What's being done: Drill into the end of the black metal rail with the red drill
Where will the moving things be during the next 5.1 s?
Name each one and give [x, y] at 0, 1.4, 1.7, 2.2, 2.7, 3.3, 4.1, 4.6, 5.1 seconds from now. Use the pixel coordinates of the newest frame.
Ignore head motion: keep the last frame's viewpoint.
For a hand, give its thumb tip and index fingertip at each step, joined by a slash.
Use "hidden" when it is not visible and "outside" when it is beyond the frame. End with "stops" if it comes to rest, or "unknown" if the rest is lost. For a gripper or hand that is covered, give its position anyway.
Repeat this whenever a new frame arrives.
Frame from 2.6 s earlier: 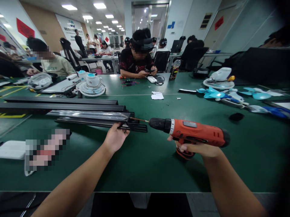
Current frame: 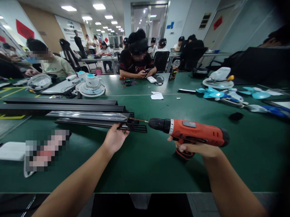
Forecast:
right hand: [178, 146]/[170, 138] [178, 146]/[170, 138] [178, 146]/[171, 139] [178, 146]/[171, 138] [178, 146]/[171, 139] [182, 145]/[170, 139] [179, 143]/[171, 136] [179, 142]/[172, 116] [178, 146]/[169, 137]

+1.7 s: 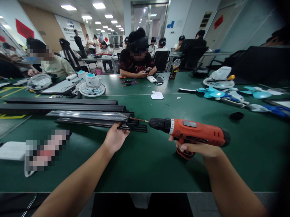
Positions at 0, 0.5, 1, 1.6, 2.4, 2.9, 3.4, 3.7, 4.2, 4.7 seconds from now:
right hand: [178, 146]/[171, 138] [179, 146]/[172, 138] [179, 146]/[171, 139] [182, 145]/[171, 138] [180, 142]/[171, 136] [179, 141]/[173, 116] [178, 145]/[170, 137] [179, 146]/[169, 136] [183, 146]/[171, 137] [187, 148]/[174, 135]

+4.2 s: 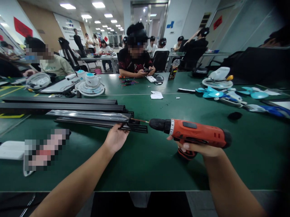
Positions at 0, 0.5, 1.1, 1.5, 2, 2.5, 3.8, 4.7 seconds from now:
left hand: [123, 123]/[124, 117] [124, 124]/[125, 116] [123, 124]/[126, 117] [123, 124]/[125, 116] [123, 124]/[125, 117] [123, 123]/[125, 117] [123, 124]/[125, 117] [123, 124]/[123, 122]
right hand: [182, 145]/[170, 136] [186, 147]/[173, 134] [186, 148]/[176, 136] [186, 149]/[174, 131] [193, 153]/[176, 133] [190, 148]/[176, 128] [184, 145]/[174, 138] [182, 144]/[175, 140]

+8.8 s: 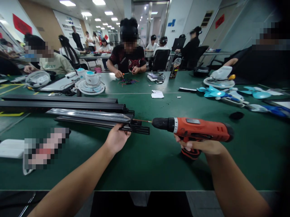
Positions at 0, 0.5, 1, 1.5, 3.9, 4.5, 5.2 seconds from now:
red cordless drill: [194, 130] [194, 130] [194, 129] [194, 129] [193, 139] [193, 137] [193, 134]
right hand: [185, 144]/[177, 140] [184, 144]/[177, 140] [184, 143]/[176, 139] [184, 143]/[176, 139] [178, 148]/[173, 135] unknown

